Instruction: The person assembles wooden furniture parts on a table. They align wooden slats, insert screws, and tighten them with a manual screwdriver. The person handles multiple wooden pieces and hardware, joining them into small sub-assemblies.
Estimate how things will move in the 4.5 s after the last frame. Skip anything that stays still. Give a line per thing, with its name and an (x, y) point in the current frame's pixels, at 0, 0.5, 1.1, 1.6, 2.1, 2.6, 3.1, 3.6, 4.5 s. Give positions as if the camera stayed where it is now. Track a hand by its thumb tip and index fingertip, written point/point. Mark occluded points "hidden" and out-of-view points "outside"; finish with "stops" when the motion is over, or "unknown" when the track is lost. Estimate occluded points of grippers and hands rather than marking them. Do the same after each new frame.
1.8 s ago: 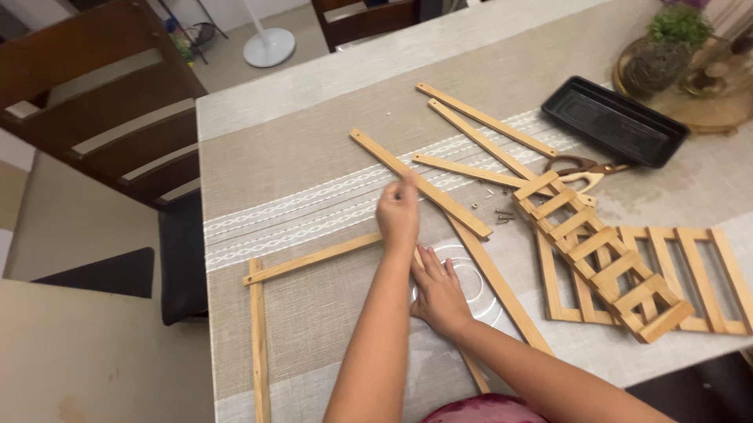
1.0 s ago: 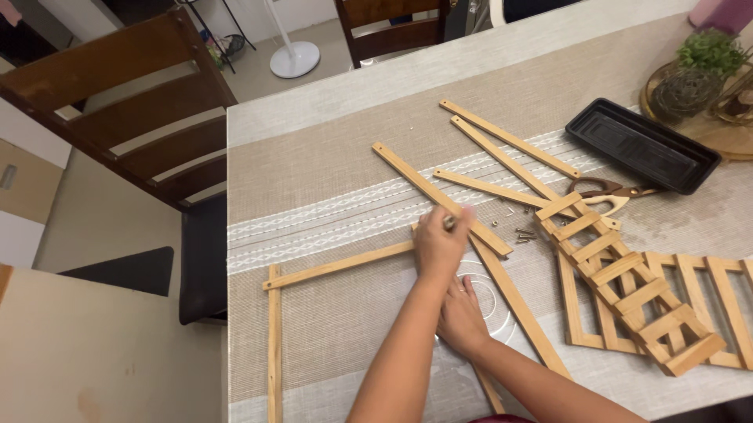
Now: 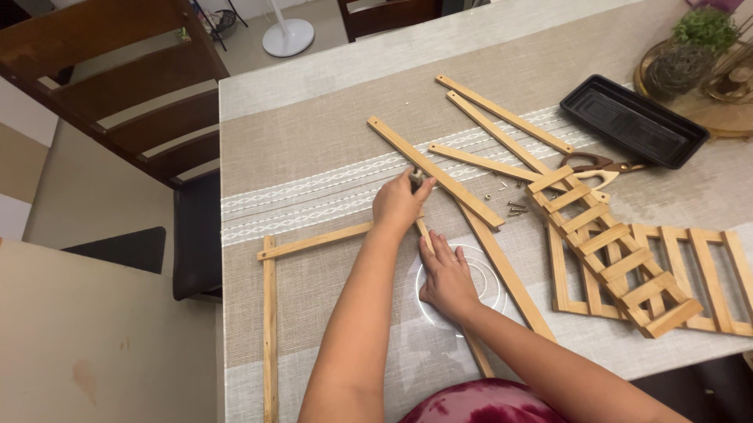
black screwdriver: (416, 181) (418, 190) (413, 196) (415, 191) stops
left hand: (437, 181)/(412, 171) (439, 192)/(419, 185) (428, 210)/(425, 192) (426, 203)/(420, 187) (429, 198)/(422, 188) (425, 199)/(418, 183) (426, 202)/(417, 188) (424, 199)/(418, 180) (430, 201)/(420, 187)
right hand: (433, 278)/(424, 237) (428, 191)/(428, 169) (407, 193)/(421, 188) (415, 188)/(411, 182) (416, 186)/(408, 175) (416, 185)/(409, 177) (416, 190)/(407, 184) (418, 186)/(409, 178) (406, 187)/(409, 170)

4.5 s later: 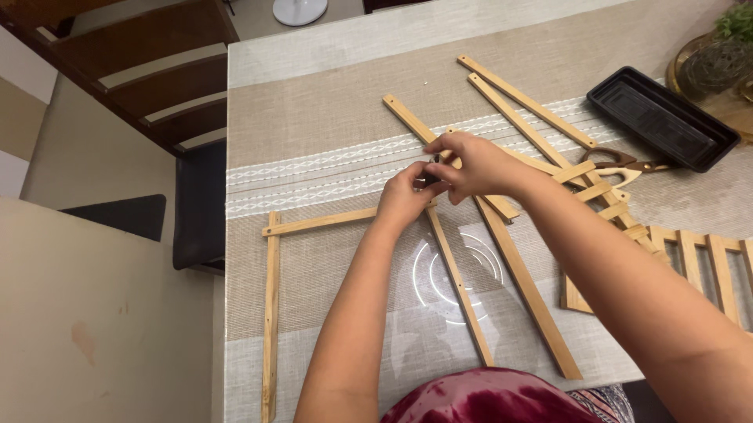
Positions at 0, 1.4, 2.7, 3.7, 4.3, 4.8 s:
right hand: (426, 170)/(430, 153) (434, 168)/(430, 155) (430, 174)/(429, 160) (441, 177)/(429, 164) (434, 176)/(435, 157) (429, 172)/(439, 158)

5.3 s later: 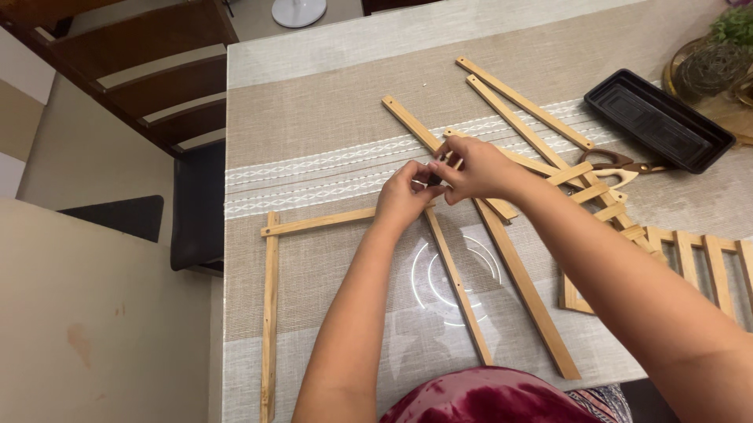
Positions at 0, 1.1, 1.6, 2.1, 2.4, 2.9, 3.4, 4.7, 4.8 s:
left hand: (442, 192)/(429, 179) (445, 190)/(432, 160) (442, 194)/(435, 173) (443, 195)/(433, 171) (443, 197)/(436, 175) (445, 196)/(436, 179) (438, 192)/(435, 176) (436, 196)/(429, 185) (435, 198)/(425, 188)
right hand: (431, 173)/(438, 161) (434, 175)/(432, 166) (437, 176)/(434, 172) (434, 173)/(429, 166) (436, 176)/(435, 172) (436, 187)/(434, 179) (437, 175)/(431, 166) (432, 184)/(426, 162) (425, 187)/(431, 165)

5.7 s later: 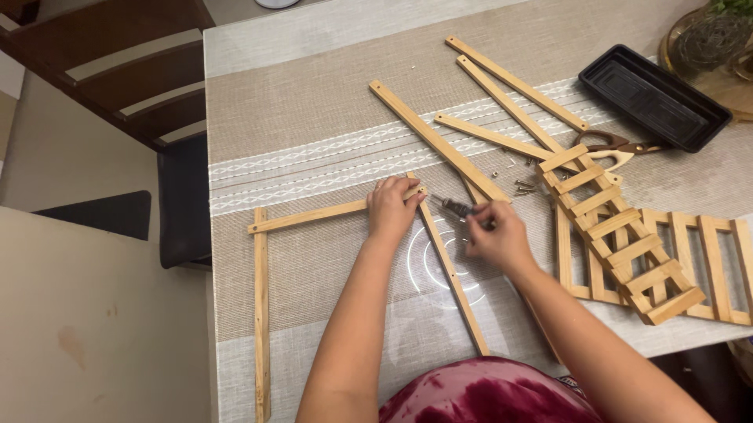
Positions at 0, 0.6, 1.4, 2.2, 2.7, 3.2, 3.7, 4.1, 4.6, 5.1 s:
black screwdriver: (459, 209) (442, 213) (450, 216) stops
left hand: (425, 195)/(417, 184) (434, 223)/(414, 193) (434, 225)/(412, 196) (435, 226)/(406, 195) (434, 225)/(406, 196) (434, 226)/(406, 194) (433, 225)/(406, 195) (433, 226)/(406, 196) (431, 226)/(405, 198) (429, 220)/(404, 192)
right hand: (467, 221)/(478, 223) (448, 211)/(455, 207) (419, 195)/(418, 185) (415, 194)/(415, 182) (421, 195)/(422, 185) (413, 193)/(418, 184) (415, 195)/(419, 189) (425, 183)/(431, 178) (509, 182)/(502, 176) (446, 205)/(440, 187)

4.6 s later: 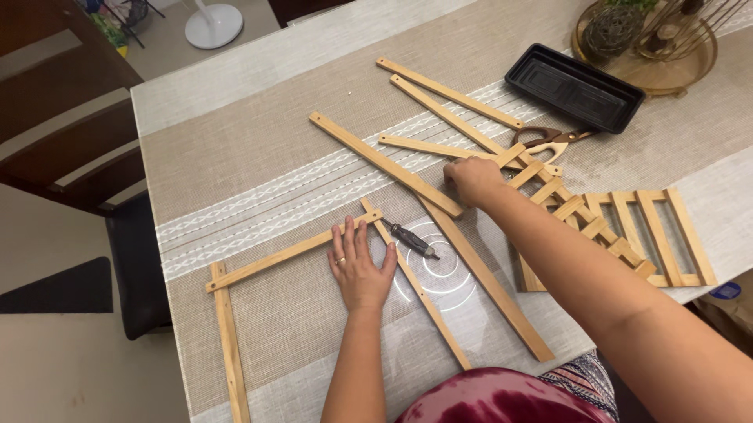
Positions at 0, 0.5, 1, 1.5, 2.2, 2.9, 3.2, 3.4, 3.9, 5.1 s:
long wooden slat: (415, 284) (415, 284) (415, 284) (416, 284) (480, 164) (511, 112) (477, 109) (476, 110) (462, 106) (462, 106)
short wooden slat: (296, 250) (296, 250) (296, 250) (296, 250) (293, 243) (298, 236) (299, 231) (300, 230) (297, 234) (293, 236)
long wooden slat: (229, 347) (229, 347) (219, 330) (221, 331) (225, 314) (229, 305) (232, 298) (231, 299) (228, 301) (225, 306)
long wooden slat: (482, 277) (482, 277) (482, 277) (482, 277) (482, 277) (482, 277) (482, 277) (482, 277) (482, 277) (467, 247)
left hand: (393, 246)/(363, 222) (389, 239)/(360, 216) (240, 318)/(201, 313) (235, 321)/(225, 317) (236, 318)/(222, 318) (240, 315)/(228, 314) stops
right hand: (461, 187)/(453, 183) (402, 223)/(394, 206) (415, 237)/(408, 207) (391, 249)/(393, 223) (480, 174)/(471, 148) (483, 122)/(465, 84) (449, 104)/(433, 80) (446, 112)/(435, 82) (413, 200)/(404, 170) (458, 256)/(447, 219)

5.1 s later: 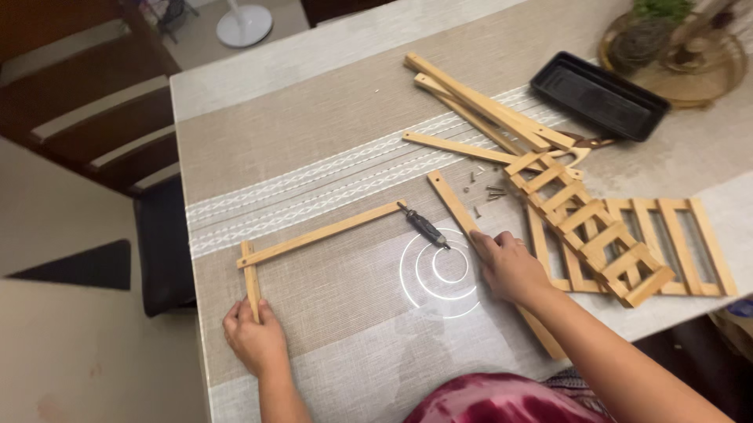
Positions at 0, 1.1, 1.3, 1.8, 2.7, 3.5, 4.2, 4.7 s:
black screwdriver: (425, 227) (430, 231) (416, 230) (408, 245) (372, 314) (352, 323) (356, 314) (351, 314)
short wooden slat: (322, 234) (332, 230) (298, 232) (310, 204) (334, 261) stops
long wooden slat: (253, 294) (272, 301) (319, 347) (375, 293) (454, 312) (450, 307) (450, 307) (440, 288)
long wooden slat: (494, 263) (582, 203) stops
left hand: (262, 304)/(251, 301) (284, 309)/(267, 302) (302, 322)/(268, 313) (322, 294)/(297, 264) (382, 323)/(354, 301) (374, 325)/(359, 310) (379, 327)/(361, 308) (380, 328)/(361, 316)
right hand: (482, 271)/(474, 233) (441, 233)/(439, 203) (419, 245)/(414, 220) (413, 252)/(404, 237) (385, 297)/(383, 281) (345, 322)/(347, 302) (356, 305)/(355, 293) (353, 308)/(347, 287)

